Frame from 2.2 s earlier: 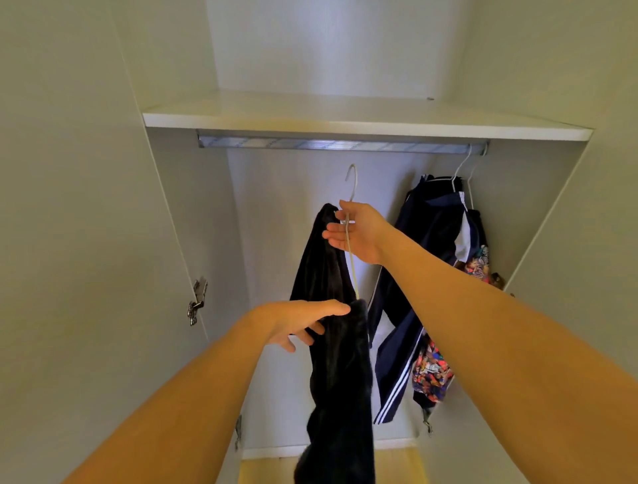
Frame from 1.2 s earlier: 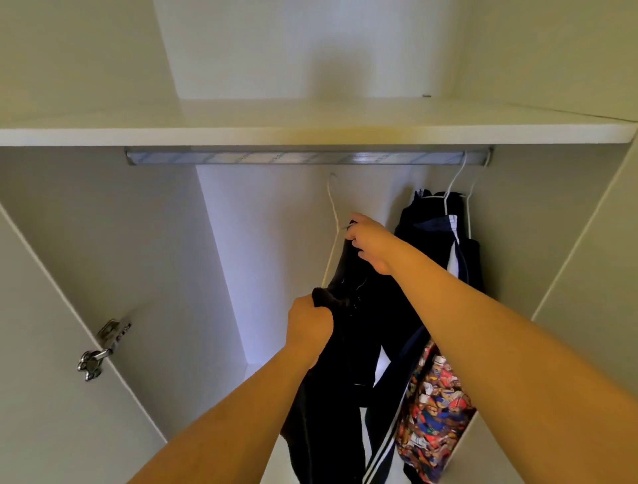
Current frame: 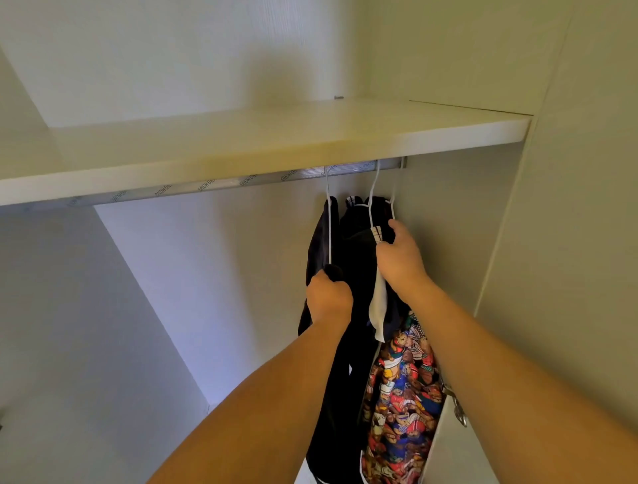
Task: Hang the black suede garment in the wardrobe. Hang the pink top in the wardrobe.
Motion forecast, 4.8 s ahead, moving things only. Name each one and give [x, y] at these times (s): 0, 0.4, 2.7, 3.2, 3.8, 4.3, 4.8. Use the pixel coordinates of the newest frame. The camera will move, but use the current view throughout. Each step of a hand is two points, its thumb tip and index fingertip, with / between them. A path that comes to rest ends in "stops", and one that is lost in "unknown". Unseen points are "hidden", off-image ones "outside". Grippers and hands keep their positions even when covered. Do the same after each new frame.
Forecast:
left hand: [329, 282]/[338, 276] [340, 294]/[343, 287] unknown

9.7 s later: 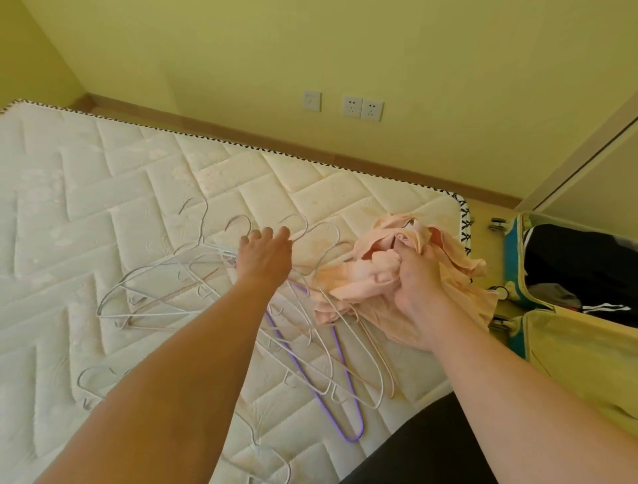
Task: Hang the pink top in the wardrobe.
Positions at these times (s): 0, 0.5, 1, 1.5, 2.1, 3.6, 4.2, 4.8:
pink top: [399, 277] [406, 282] [407, 281] [399, 286] [411, 286] [476, 297] [512, 296] [493, 301]
white wire hanger: [279, 284] [283, 300] [280, 308] [300, 278] [344, 191] [537, 132] outside [593, 255]
left hand: [284, 242]/[280, 238] [308, 291]/[308, 275] [349, 289]/[340, 289] [328, 253]/[323, 242] [366, 126]/[354, 136] [486, 239]/[451, 234] [452, 173]/[461, 166] [463, 167]/[471, 160]
right hand: [391, 240]/[406, 230] [391, 256]/[415, 236] [373, 265]/[390, 259] [432, 262]/[426, 256] [463, 255]/[472, 256] [567, 179]/[539, 184] outside [604, 314]/[589, 288]

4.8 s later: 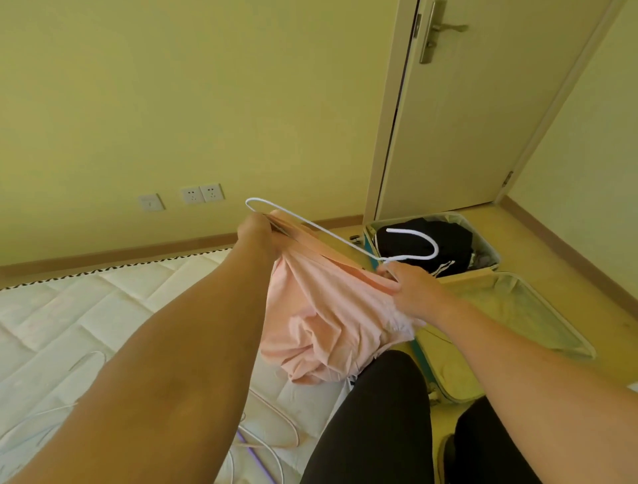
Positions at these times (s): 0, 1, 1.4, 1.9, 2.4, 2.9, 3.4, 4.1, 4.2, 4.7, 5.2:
pink top: [329, 314] [364, 307] [433, 285] outside hidden hidden hidden hidden hidden hidden hidden
white wire hanger: [359, 254] [387, 225] [529, 129] outside hidden hidden hidden hidden hidden hidden hidden
left hand: [264, 226]/[271, 218] [332, 215]/[322, 219] [428, 102]/[421, 122] outside unknown
right hand: [388, 289]/[373, 276] [376, 210]/[378, 234] [496, 114]/[491, 140] outside unknown

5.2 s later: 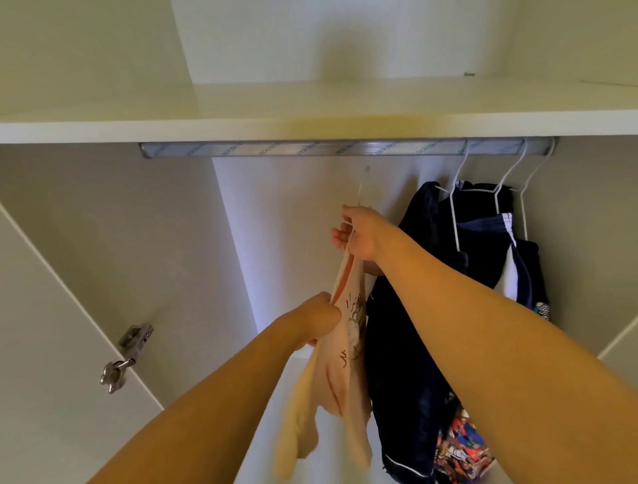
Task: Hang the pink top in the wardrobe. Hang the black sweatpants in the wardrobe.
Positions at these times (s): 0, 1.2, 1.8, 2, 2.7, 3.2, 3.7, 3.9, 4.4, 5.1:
pink top: [337, 369] [415, 343] [412, 333] [412, 335] [404, 314] [404, 314] [404, 314] [404, 314] hidden hidden
white wire hanger: [354, 225] [417, 201] [416, 187] [420, 195] [419, 204] [419, 204] hidden hidden hidden hidden
left hand: [334, 318]/[340, 309] [420, 276]/[430, 265] [422, 231]/[424, 231] [423, 249]/[426, 243] [396, 237]/[403, 244] [252, 289]/[258, 294] outside outside outside outside
right hand: [340, 210]/[339, 218] [465, 221]/[468, 202] [476, 224]/[476, 209] [474, 229]/[475, 214] [465, 213]/[470, 195] [309, 276]/[308, 252] [157, 458]/[144, 426] outside outside outside

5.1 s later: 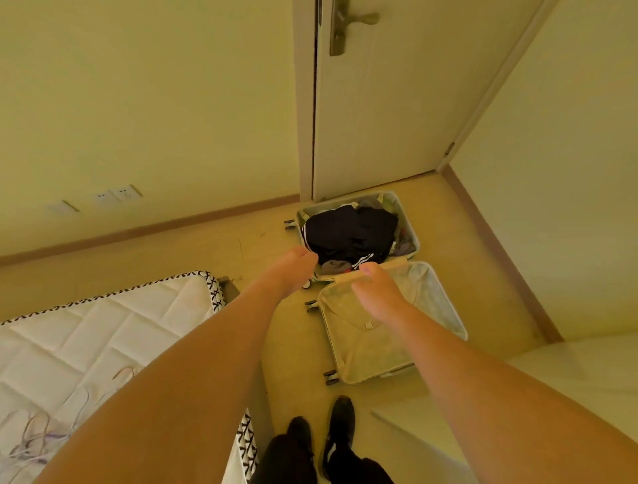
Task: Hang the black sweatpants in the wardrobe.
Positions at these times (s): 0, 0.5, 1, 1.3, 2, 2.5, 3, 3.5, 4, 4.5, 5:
black sweatpants with white stripes: [351, 234] [351, 234] [351, 234] [349, 231] [333, 240] [258, 211] [30, 292] [128, 380] [139, 378] [149, 383] [161, 377]
white wire hanger: hidden hidden hidden hidden hidden hidden hidden hidden outside [127, 476] outside
left hand: [313, 253]/[315, 259] [329, 236]/[328, 240] [346, 256]/[344, 246] [339, 244]/[342, 245] [313, 217]/[315, 220] [181, 150]/[180, 153] outside [24, 368]/[35, 367] [86, 441]/[86, 434] [119, 426]/[115, 432] [19, 428]/[26, 431]
right hand: [358, 283]/[358, 263] [356, 250]/[361, 244] [358, 265]/[363, 257] [354, 260]/[362, 250] [354, 225]/[351, 224] [281, 180]/[260, 164] outside [86, 363]/[100, 358] [104, 368]/[100, 359] [105, 394]/[145, 349] [144, 358]/[146, 361]

